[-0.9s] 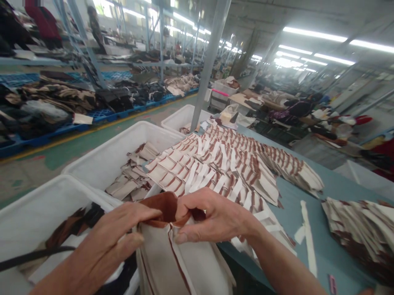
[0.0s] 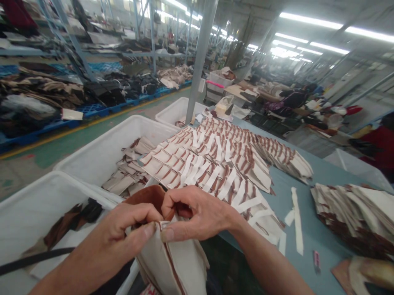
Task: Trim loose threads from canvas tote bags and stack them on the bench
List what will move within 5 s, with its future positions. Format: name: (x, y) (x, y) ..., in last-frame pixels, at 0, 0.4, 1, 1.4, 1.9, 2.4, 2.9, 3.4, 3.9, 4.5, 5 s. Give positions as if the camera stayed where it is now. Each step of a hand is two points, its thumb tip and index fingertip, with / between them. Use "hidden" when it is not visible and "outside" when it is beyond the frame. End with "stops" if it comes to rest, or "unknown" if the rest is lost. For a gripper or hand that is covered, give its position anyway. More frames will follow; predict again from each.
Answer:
cream canvas bag with brown lining: (171, 250) (163, 261) (165, 260) (157, 257) (162, 260) (159, 263) (160, 263) (173, 252) (172, 247) (162, 243) (164, 233)
left hand: (156, 220)/(152, 244) (153, 227)/(149, 252) (146, 234)/(147, 250) (159, 228)/(155, 231) (147, 234)/(150, 251) (143, 236)/(141, 255) (135, 234)/(133, 255) (142, 235)/(158, 234) (142, 234)/(153, 226) (149, 220)/(148, 238) (142, 207)/(125, 230)
right hand: (151, 261)/(169, 222) (146, 268)/(166, 230) (154, 242)/(167, 232) (156, 251)/(162, 234) (165, 237)/(163, 233) (160, 241)/(160, 239) (157, 243)/(155, 236) (165, 241)/(167, 235) (165, 235)/(166, 232) (164, 226)/(163, 227) (143, 209)/(158, 204)

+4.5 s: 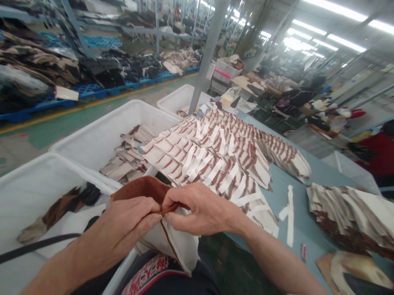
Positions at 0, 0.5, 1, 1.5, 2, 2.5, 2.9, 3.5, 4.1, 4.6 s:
cream canvas bag with brown lining: (167, 234) (171, 225) (154, 234) (173, 232) (174, 245) (177, 246) (174, 248) (171, 248) (172, 254) (174, 254)
left hand: (154, 210)/(153, 228) (148, 197)/(129, 218) unknown
right hand: (169, 217)/(169, 218) (150, 200)/(164, 195) (165, 224)/(179, 199) (147, 243)/(169, 211) (154, 235)/(172, 213) (164, 234)/(170, 223) (167, 231)/(172, 222) (169, 229)/(170, 223) (164, 235)/(168, 232) (166, 235)/(171, 234)

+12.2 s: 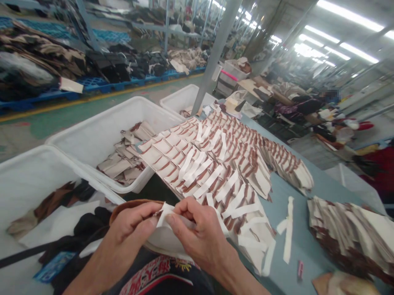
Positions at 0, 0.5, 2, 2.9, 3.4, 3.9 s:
cream canvas bag with brown lining: (161, 234) (162, 222) (167, 212) (163, 212) (162, 221) (173, 249)
left hand: (155, 214)/(167, 212) (161, 205)/(171, 204) (169, 203)/(175, 199) (173, 211)/(175, 213) (166, 219)/(171, 222) (165, 228)/(163, 243)
right hand: (167, 217)/(173, 224) (176, 201)/(176, 212) (175, 201)/(177, 210) (171, 204)/(181, 217) (166, 203)/(171, 215) (156, 235)/(156, 200)

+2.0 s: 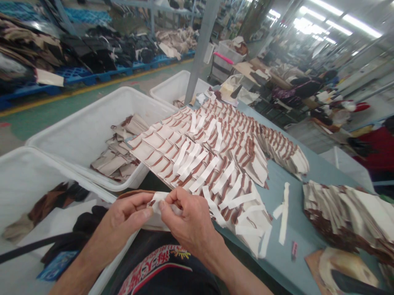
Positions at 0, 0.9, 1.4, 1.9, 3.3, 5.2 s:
cream canvas bag with brown lining: (155, 215) (151, 214) (152, 222) (161, 248) (161, 247) (160, 251)
left hand: (156, 206)/(164, 199) (161, 213)/(166, 213) (154, 223)/(161, 224) (149, 236)/(149, 252) unknown
right hand: (163, 203)/(167, 211) (159, 206)/(172, 218) (156, 203)/(162, 215) (134, 251)/(133, 209) (158, 236)/(159, 246) (168, 264)/(188, 241)

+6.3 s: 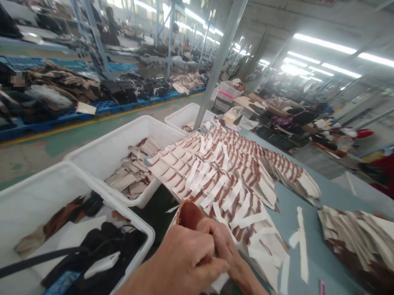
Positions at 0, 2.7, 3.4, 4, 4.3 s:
cream canvas bag with brown lining: (185, 229) (385, 227) stops
cream canvas bag with brown lining: (267, 189) (265, 180) (304, 162) (239, 190) (181, 215)
right hand: (217, 231)/(202, 249) (265, 177)/(268, 178) (335, 139)/(335, 151) (265, 145)/(261, 160) (198, 194)/(202, 210)

